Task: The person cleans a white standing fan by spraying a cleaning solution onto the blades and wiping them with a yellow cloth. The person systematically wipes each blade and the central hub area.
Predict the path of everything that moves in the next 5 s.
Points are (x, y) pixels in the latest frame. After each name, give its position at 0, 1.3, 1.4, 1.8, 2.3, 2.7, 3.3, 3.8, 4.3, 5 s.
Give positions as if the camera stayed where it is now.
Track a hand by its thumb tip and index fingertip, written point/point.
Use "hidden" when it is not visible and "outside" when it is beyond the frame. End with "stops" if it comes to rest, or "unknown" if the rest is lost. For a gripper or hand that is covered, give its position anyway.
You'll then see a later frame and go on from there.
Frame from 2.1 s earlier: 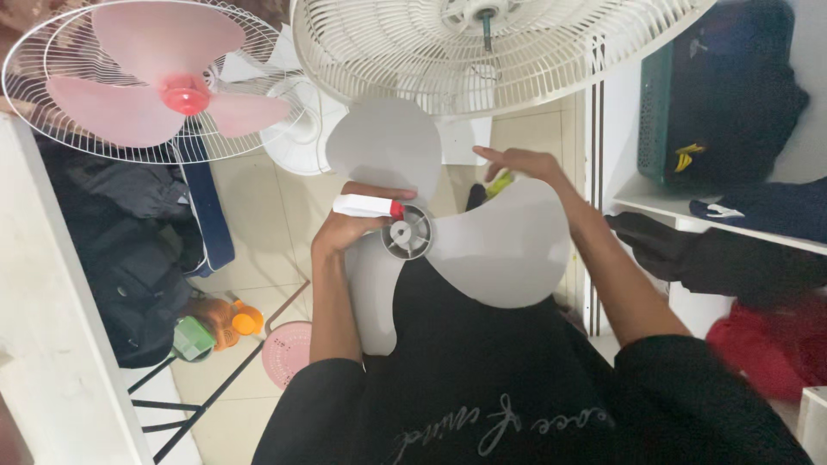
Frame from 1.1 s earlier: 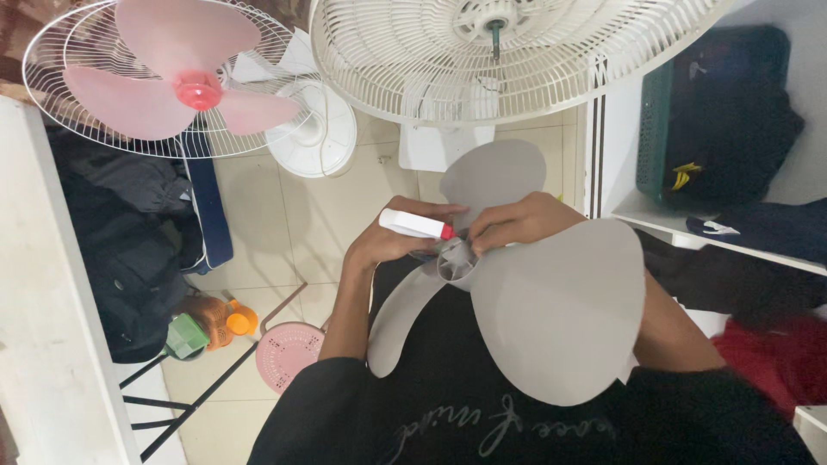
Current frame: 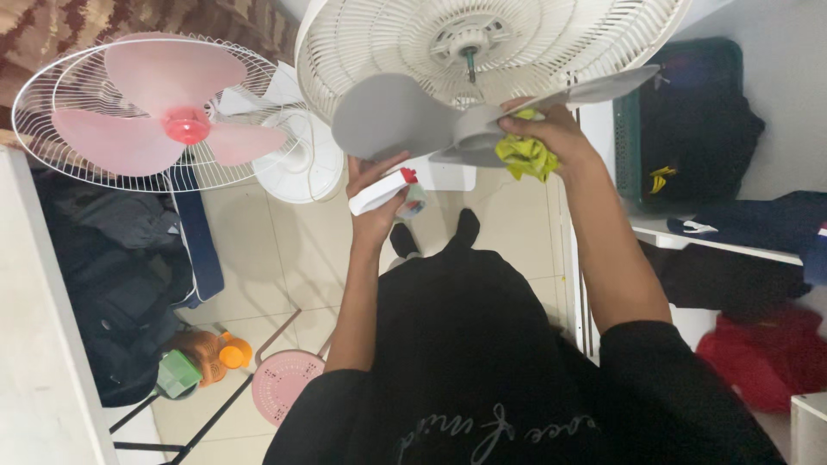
gray three-blade fan propeller: (478, 132) (463, 60) (464, 59) (477, 67) (477, 67) (477, 67) (477, 53) (475, 60) (476, 59) (470, 61)
spray bottle with white head and red nozzle: (392, 195) (452, 118) (437, 123) (462, 185) (451, 199) (407, 158) (408, 134) (402, 137) (412, 132) (412, 128)
yellow cloth: (526, 152) (512, 87) (509, 90) (509, 119) (456, 151) (414, 95) (437, 65) (431, 78) (437, 77) (436, 86)
small white blade cap: hidden hidden (535, 54) (551, 108) (500, 161) (503, 105) (484, 99) (481, 93) stops
left hand: (405, 192)/(404, 158) (460, 123)/(456, 70) (456, 119)/(452, 75) (479, 185)/(492, 150) (472, 194)/(480, 159) (439, 149)/(445, 112) (434, 125)/(459, 91) (423, 135)/(450, 99) (437, 131)/(460, 104) (436, 125)/(453, 106)
right hand: (506, 126)/(506, 108) (489, 59)/(492, 48) (489, 60)/(495, 47) (533, 82)/(531, 84) (524, 137)/(495, 138) (496, 115)/(509, 84) (469, 113)/(493, 84) (466, 108)/(489, 86) (483, 93)/(476, 95) (486, 96)/(483, 94)

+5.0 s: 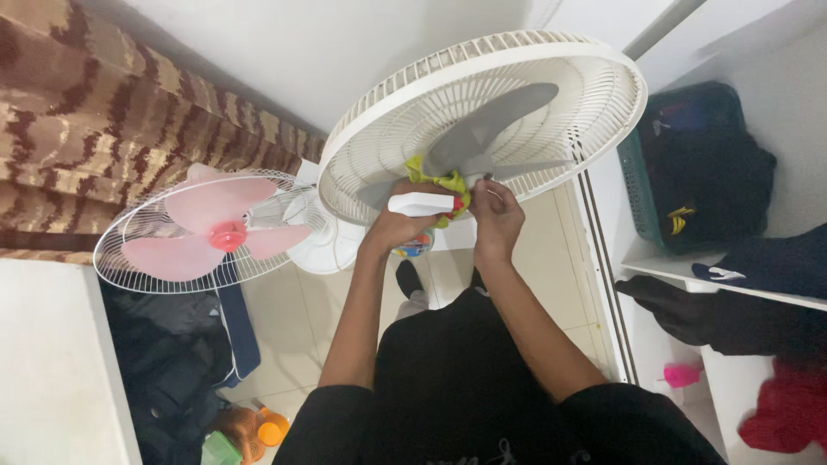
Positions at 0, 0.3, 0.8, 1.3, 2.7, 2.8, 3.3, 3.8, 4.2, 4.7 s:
spray bottle with white head and red nozzle: (420, 220) (419, 215) (418, 214) (418, 215) (416, 212) (411, 214) (389, 224) (392, 228) (396, 234) (411, 225)
yellow cloth: (437, 185) (439, 177) (440, 177) (438, 179) (442, 177) (436, 176) (420, 186) (418, 191) (421, 199) (433, 186)
left hand: (439, 215)/(453, 199) (441, 212)/(455, 196) (444, 211)/(455, 198) (444, 210)/(455, 196) (434, 209)/(449, 195) (432, 211)/(445, 195) (407, 224)/(424, 209) (419, 226)/(428, 216) (420, 236)/(431, 224) (435, 233)/(446, 210)
right hand: (481, 186)/(480, 183) (482, 179)/(465, 192) (474, 190)/(480, 182) (488, 174)/(472, 192) (484, 177)/(473, 183) (474, 186)/(471, 186) (480, 179)/(467, 191) (487, 183)/(467, 194) (468, 187)/(468, 191) (473, 192)/(489, 180)

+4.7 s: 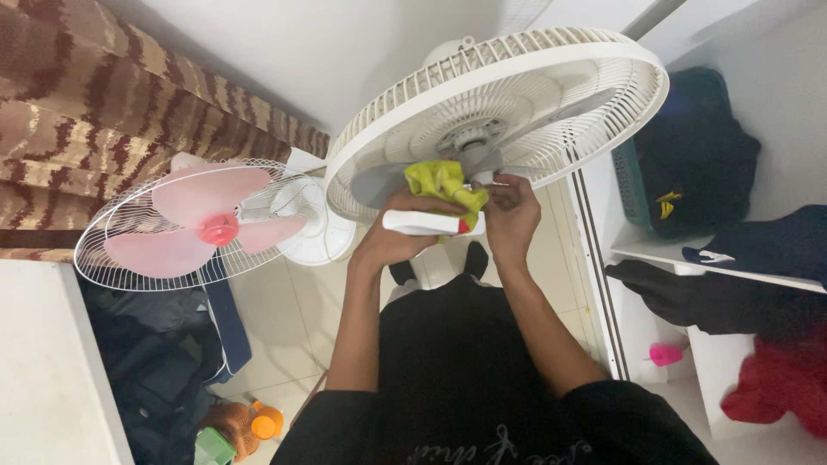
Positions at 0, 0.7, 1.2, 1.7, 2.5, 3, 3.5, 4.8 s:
spray bottle with white head and red nozzle: (424, 227) (430, 203) (428, 202) (430, 207) (433, 211) stops
yellow cloth: (445, 186) (460, 168) (455, 170) (453, 173) (460, 194) stops
small white blade cap: (483, 177) (507, 176) (508, 174) (492, 175) (484, 171) (484, 169) (480, 170) (476, 173)
left hand: (449, 234)/(460, 211) (454, 206)/(459, 191) (452, 205)/(459, 196) (456, 207)/(463, 194) (460, 216)/(454, 207) (456, 216)/(458, 204) (459, 217)/(457, 208) (453, 220)/(453, 206)
right hand: (480, 188)/(496, 176) (487, 186)/(503, 150) (487, 183)/(508, 154) (484, 189)/(493, 168) (478, 183)/(492, 169) (480, 180)/(483, 176) (494, 168)/(492, 169) (491, 172)/(477, 181)

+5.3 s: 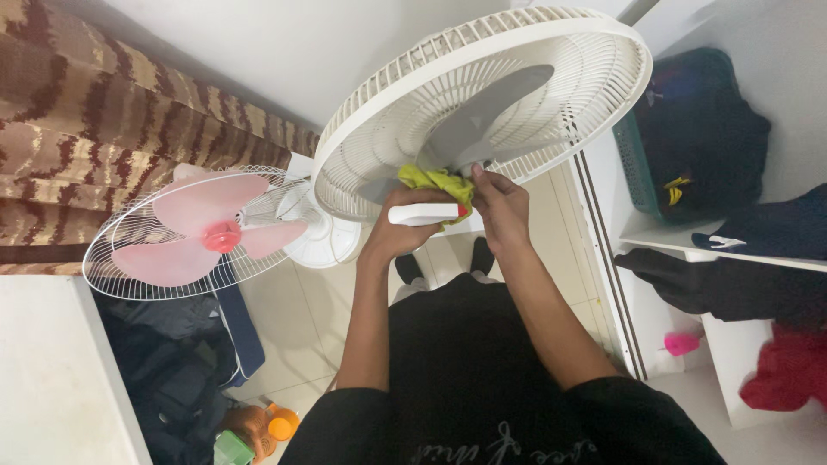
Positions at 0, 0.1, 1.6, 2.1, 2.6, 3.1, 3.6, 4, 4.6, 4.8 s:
gray three-blade fan propeller: (468, 154) (465, 155) (441, 166) stops
spray bottle with white head and red nozzle: (425, 216) (419, 222) (429, 243) (426, 238) (431, 254) (421, 263) (402, 247) (380, 260) (370, 268) (347, 280)
yellow cloth: (437, 183) (429, 183) (521, 179) (474, 182) (477, 183) (477, 187) (472, 185) (477, 184) stops
left hand: (442, 222)/(455, 205) (436, 224)/(447, 206) (446, 219)/(433, 191) (436, 225)/(428, 199) (446, 251)/(441, 217) (437, 242)/(444, 213) (421, 218)/(406, 199) (398, 238)/(390, 228) (382, 247)/(375, 238) (359, 259)/(352, 250)
right hand: (477, 172)/(472, 178) (477, 173)/(474, 178) (514, 188)/(527, 162) (458, 187)/(478, 167) (467, 191)/(485, 155) (465, 193)/(483, 157) (465, 194)/(480, 161) (468, 190)/(481, 157) stops

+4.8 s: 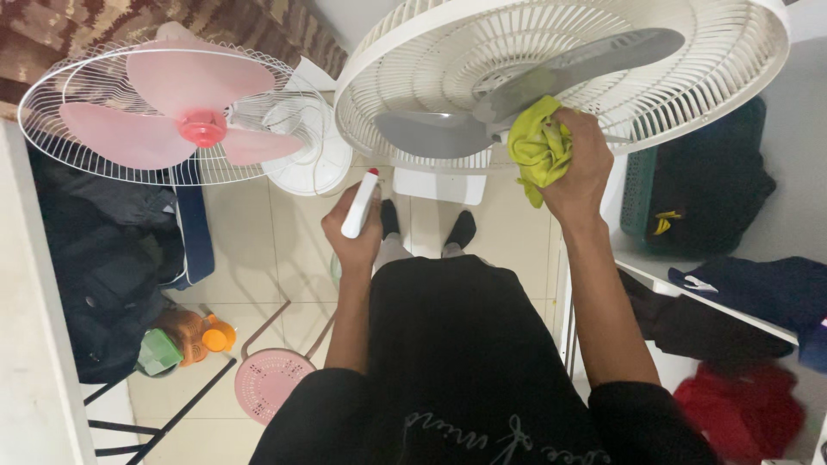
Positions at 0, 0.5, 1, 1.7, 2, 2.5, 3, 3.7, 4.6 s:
gray three-blade fan propeller: (495, 116) (495, 116) (501, 116) (491, 126) (495, 132) (488, 134) (469, 123) stops
spray bottle with white head and red nozzle: (357, 212) (471, 219) (477, 193) (473, 179) (477, 177) (469, 182) (466, 178) (459, 174) (464, 167)
yellow cloth: (539, 145) (541, 148) (543, 146) (537, 152) (546, 151) (518, 151) (505, 144) (488, 145) (492, 141)
left hand: (376, 193)/(370, 181) (491, 215)/(503, 160) (490, 203)/(508, 156) (491, 188)/(506, 166) (492, 184)/(504, 168) (495, 185)/(501, 168) (495, 173)/(498, 149) (498, 167)/(498, 136) (503, 166)/(508, 142)
right hand: (525, 149)/(557, 117) (526, 150)/(560, 117) (530, 150)/(555, 115) (525, 157)/(536, 127) (534, 158)/(549, 128) (524, 156)/(527, 130) (497, 145)/(505, 125) (475, 137)/(490, 126) (483, 135)/(490, 119)

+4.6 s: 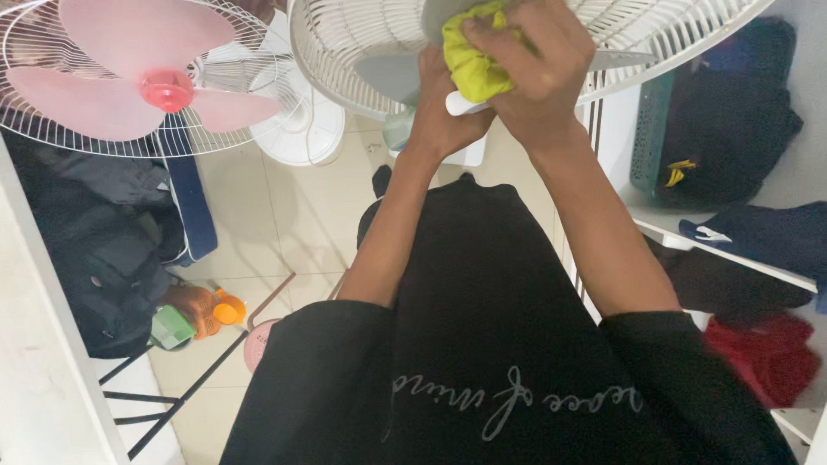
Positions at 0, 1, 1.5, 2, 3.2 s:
gray three-blade fan propeller: (452, 54) (452, 55) (472, 49) (477, 51) (501, 58)
spray bottle with white head and red nozzle: (454, 106) (455, 111) (468, 106) (464, 111) (478, 107)
yellow cloth: (478, 56) (477, 56) (523, 48) (495, 68) (577, 37)
left hand: (497, 101)/(500, 71) (496, 100)/(499, 73) (493, 103)/(501, 88) (493, 107)/(503, 77) (498, 107)/(513, 89)
right hand: (469, 52)/(474, 25) (464, 48)/(476, 31) (522, 50)/(522, 25) (511, 67)/(499, 51) (569, 35)/outside

